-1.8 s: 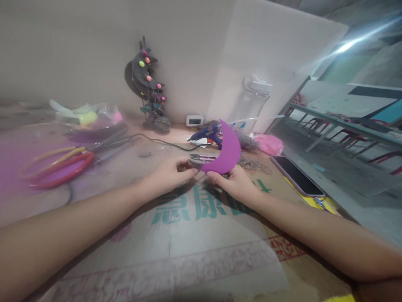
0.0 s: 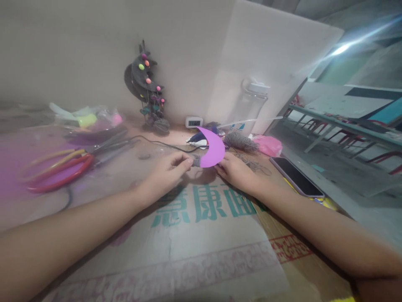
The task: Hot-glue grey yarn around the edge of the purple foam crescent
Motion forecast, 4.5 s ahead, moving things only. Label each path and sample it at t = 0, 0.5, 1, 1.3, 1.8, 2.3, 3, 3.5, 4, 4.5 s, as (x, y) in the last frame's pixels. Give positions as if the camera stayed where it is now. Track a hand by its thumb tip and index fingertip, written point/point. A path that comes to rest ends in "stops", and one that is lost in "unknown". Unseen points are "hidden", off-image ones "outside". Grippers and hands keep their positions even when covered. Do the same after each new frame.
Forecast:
small metal thread snips: (217, 165) (243, 147) (214, 168) (207, 172) (207, 172) (207, 172) (207, 173) (205, 172) (204, 172) (202, 176)
right hand: (216, 165)/(209, 164) (243, 150)/(230, 149) (217, 173)/(203, 176) (212, 174)/(201, 174) (212, 171)/(208, 182) (210, 172)/(215, 187) (209, 174)/(210, 186) (210, 172)/(209, 186) (205, 181)/(201, 176) (204, 182)/(201, 176)

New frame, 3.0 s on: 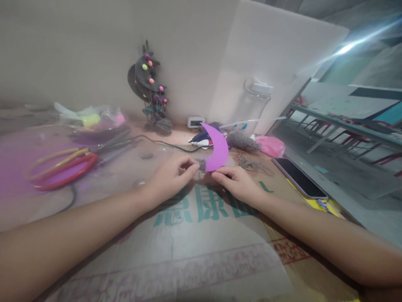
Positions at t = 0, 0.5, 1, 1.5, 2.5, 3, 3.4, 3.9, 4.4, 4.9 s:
small metal thread snips: (210, 173) (208, 172) (206, 172) (204, 176) (206, 175) (204, 185) (212, 188) stops
left hand: (198, 165)/(194, 175) (197, 164)/(194, 173) (196, 160)/(195, 169) (196, 160)/(193, 170) (199, 160)/(195, 170) (198, 160)/(191, 171) (199, 163)/(193, 175) (203, 170)/(201, 169) (202, 173)/(201, 180) (202, 170)/(203, 175)
right hand: (211, 174)/(213, 186) (212, 172)/(211, 186) (208, 181)/(203, 176) (206, 182)/(203, 176) (206, 183)/(203, 175) (205, 184)/(202, 177) (216, 167)/(213, 166) (214, 169)/(215, 173) (211, 175)/(213, 178) (212, 170)/(218, 176)

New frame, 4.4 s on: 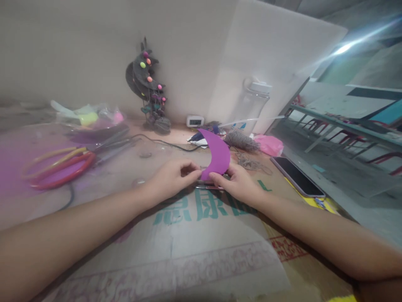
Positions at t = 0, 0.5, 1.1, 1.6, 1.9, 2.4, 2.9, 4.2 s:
right hand: (210, 174)/(212, 177) (211, 169)/(217, 175) (212, 168)/(218, 175) (213, 165)/(220, 177) stops

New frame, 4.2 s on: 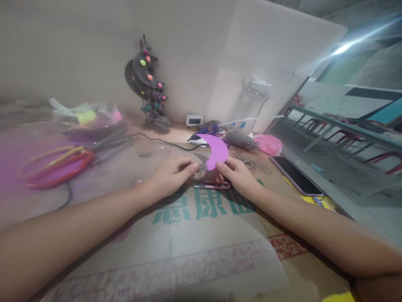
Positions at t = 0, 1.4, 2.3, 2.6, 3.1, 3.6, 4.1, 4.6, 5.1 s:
purple foam crescent with grey yarn on its tip: (219, 150) (221, 146) (223, 147) (221, 147) (214, 154) (220, 146) (220, 146) (227, 146) (229, 152)
left hand: (200, 165)/(195, 179) (201, 171)/(201, 172) (200, 169)/(202, 165) (201, 169)/(202, 169) (199, 166)/(201, 172) (198, 166)/(201, 167) (201, 170)/(201, 171) (197, 165)/(197, 170) (198, 163)/(197, 166)
right hand: (214, 162)/(218, 175) (211, 165)/(217, 176) (211, 163)/(218, 179) (212, 164)/(218, 178) (214, 162)/(218, 176) (214, 163)/(218, 177) (214, 163)/(218, 177) (213, 164)/(218, 163) (210, 169)/(212, 169)

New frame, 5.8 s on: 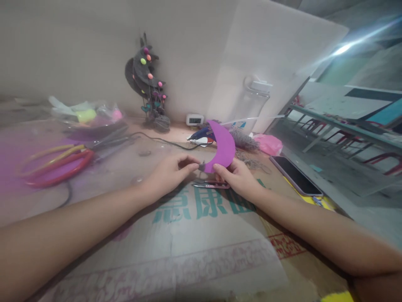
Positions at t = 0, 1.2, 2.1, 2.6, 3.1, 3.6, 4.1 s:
purple foam crescent with grey yarn on its tip: (225, 148) (210, 181) (212, 202) (206, 201) (205, 194) (206, 190) (205, 190)
blue hot glue gun: (202, 133) (202, 133) (202, 133) (202, 133) (202, 133) (208, 135) (234, 127)
left hand: (198, 164)/(199, 165) (198, 156)/(189, 171) (196, 158)/(185, 174) (196, 160)/(188, 175) (194, 159)/(187, 172) (194, 157)/(188, 170) (192, 155)/(185, 170)
right hand: (213, 164)/(220, 177) (206, 180)/(207, 176) (211, 184)/(211, 185) (213, 179)/(209, 182) (240, 153)/(234, 149) (210, 143)/(212, 136) (226, 139)/(226, 144)

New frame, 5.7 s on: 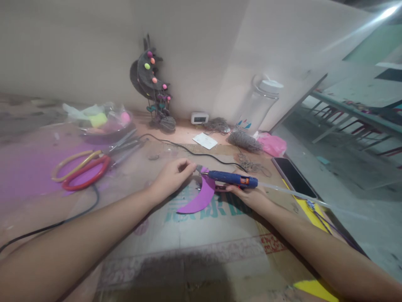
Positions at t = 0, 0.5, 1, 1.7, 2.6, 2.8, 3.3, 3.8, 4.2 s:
blue hot glue gun: (232, 179) (232, 179) (232, 178) (233, 177) (234, 175) (234, 175) (234, 175) (245, 163) (232, 148)
right hand: (225, 184)/(229, 186) (225, 184)/(229, 187) (225, 184)/(229, 186) (226, 182)/(231, 185) (227, 180)/(232, 185) (228, 180)/(232, 184) (227, 179)/(231, 184) (240, 167)/(244, 186) (228, 154)/(229, 154)

